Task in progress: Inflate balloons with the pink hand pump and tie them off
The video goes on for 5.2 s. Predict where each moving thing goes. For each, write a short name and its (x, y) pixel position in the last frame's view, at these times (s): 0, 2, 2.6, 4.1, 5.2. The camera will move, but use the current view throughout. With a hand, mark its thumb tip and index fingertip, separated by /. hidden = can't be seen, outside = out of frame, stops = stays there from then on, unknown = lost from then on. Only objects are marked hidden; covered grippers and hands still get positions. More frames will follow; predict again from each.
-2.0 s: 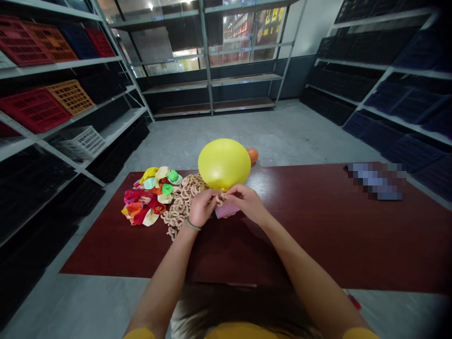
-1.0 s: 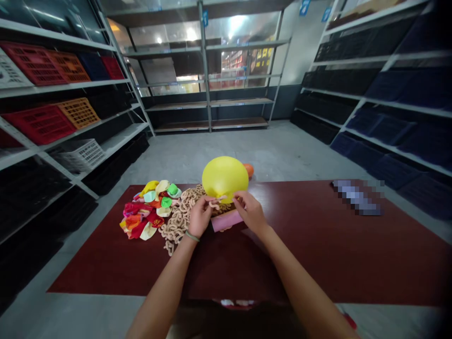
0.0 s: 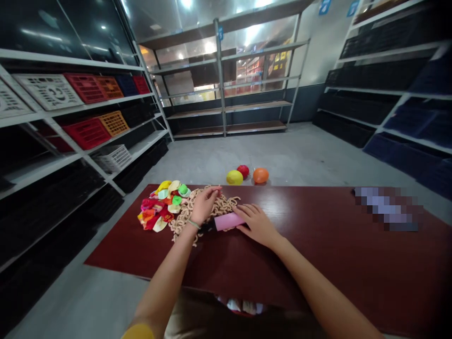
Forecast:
pink hand pump: (228, 221) (241, 208) (234, 212) (232, 210) (229, 213)
red balloon with gold pattern: hidden hidden (183, 192) (195, 195) (189, 198)
right hand: (240, 225)/(233, 208) (247, 217)/(247, 204) (241, 220)/(239, 203) (239, 218)/(238, 202) (235, 221)/(234, 204)

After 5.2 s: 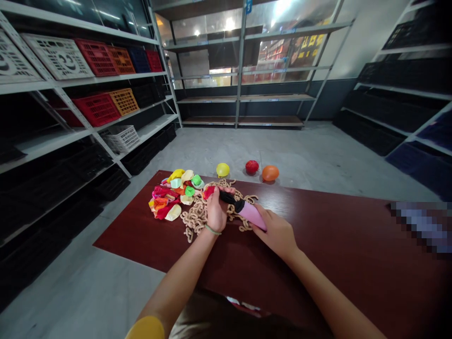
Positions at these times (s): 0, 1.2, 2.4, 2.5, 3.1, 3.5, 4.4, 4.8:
red balloon with gold pattern: (209, 193) (211, 168) (208, 172) (201, 167) (214, 165) (173, 155) (202, 168) (187, 167)
left hand: (217, 186)/(222, 190) (230, 176)/(231, 184) (233, 181)/(236, 189) (224, 178)/(226, 184) (239, 180)/(242, 188) (208, 166)/(209, 172) (233, 177)/(231, 184) (220, 170)/(219, 178)

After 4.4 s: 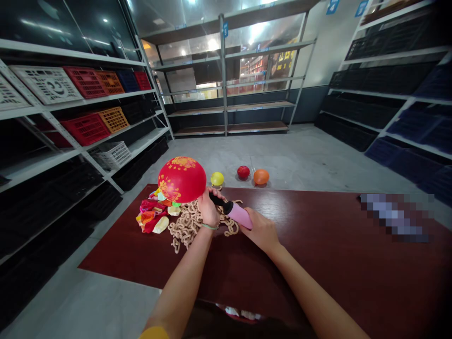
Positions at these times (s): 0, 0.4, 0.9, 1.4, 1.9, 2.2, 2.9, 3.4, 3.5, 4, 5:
red balloon with gold pattern: (182, 180) (167, 180) (185, 175) (148, 169) (145, 161) (180, 171) (183, 173) (149, 167) (173, 165) (168, 176) (172, 170)
left hand: (211, 186)/(210, 192) (199, 180)/(198, 187) (212, 184)/(212, 191) (185, 174)/(186, 181) (181, 173)/(180, 178) (208, 184)/(207, 190) (212, 185)/(211, 192) (190, 176)/(189, 182) (202, 179)/(202, 186) (200, 182)/(200, 190) (201, 178)/(203, 187)

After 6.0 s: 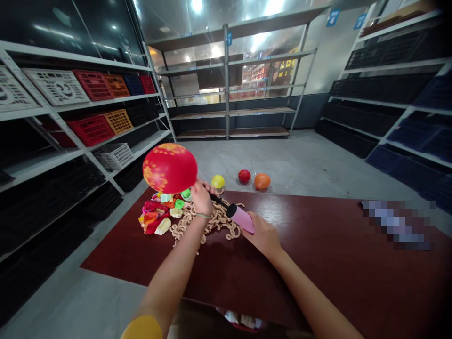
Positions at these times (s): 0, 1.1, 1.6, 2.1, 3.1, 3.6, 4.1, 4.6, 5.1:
pink hand pump: (241, 218) (242, 218) (239, 219) (241, 220) (222, 231) stops
red balloon with gold pattern: (169, 169) (183, 179) (149, 176) (172, 176) (232, 189) (241, 196) (238, 195) (241, 193) (248, 191)
left hand: (201, 175)/(203, 185) (209, 187)/(210, 194) (186, 180)/(186, 187) (202, 188)/(205, 195) (228, 213)/(228, 226) (228, 217)/(231, 221) (227, 218)/(224, 226) (225, 212)/(220, 222) (227, 210)/(227, 214)
right hand: (243, 227)/(246, 214) (246, 226)/(249, 214) (244, 226)/(245, 214) (244, 227)/(246, 212) (239, 225)/(223, 219) (235, 217)/(220, 205) (228, 217)/(220, 209) (228, 208)/(222, 210) (232, 206)/(228, 208)

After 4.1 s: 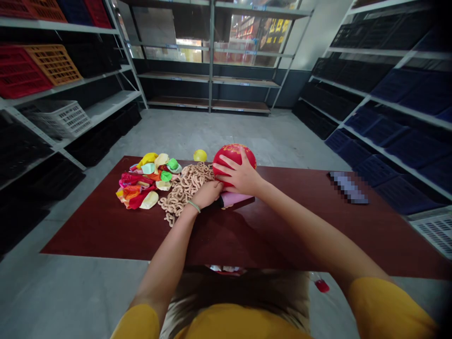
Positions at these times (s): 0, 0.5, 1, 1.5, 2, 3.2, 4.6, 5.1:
red balloon with gold pattern: (234, 166) (238, 163) (246, 161) (252, 156) (250, 160) (226, 163) (204, 155) (202, 151)
left hand: (221, 189)/(220, 196) (221, 183)/(216, 192) (224, 180)/(223, 184) (222, 176)/(220, 172) (225, 177)/(221, 176) (204, 191)/(203, 200) (195, 181)/(197, 188) (195, 181)/(197, 187)
right hand: (224, 187)/(216, 179) (224, 178)/(217, 181) (229, 176)/(224, 179) (234, 170)/(226, 174) (231, 173)/(226, 175) (211, 178)/(203, 183) (210, 190)/(208, 192) (229, 171)/(228, 172)

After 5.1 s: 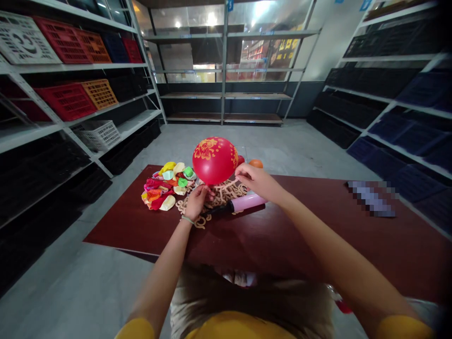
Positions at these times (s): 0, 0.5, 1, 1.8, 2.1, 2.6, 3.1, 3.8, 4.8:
red balloon with gold pattern: (215, 160) (233, 170) (261, 172) (255, 175) (250, 165) (258, 173) (246, 169) (235, 168) (244, 169)
beige tie cord: (232, 184) (256, 159) (234, 177) (240, 179) (242, 175) (244, 182) (248, 176) (243, 177) (243, 184)
left hand: (209, 186)/(210, 192) (227, 184)/(225, 194) (240, 187)/(238, 194) (239, 176)/(238, 184) (239, 171)/(239, 179) (240, 175)/(239, 183) (243, 176)/(239, 180) (241, 183)/(241, 181) (244, 185)/(246, 191)
right hand: (238, 177)/(238, 178) (258, 135)/(257, 136) (238, 169)/(236, 173) (257, 177)/(250, 182) (240, 191)/(247, 177) (249, 188)/(249, 191) (256, 179)/(253, 184) (250, 176)/(246, 181) (248, 175)/(247, 180)

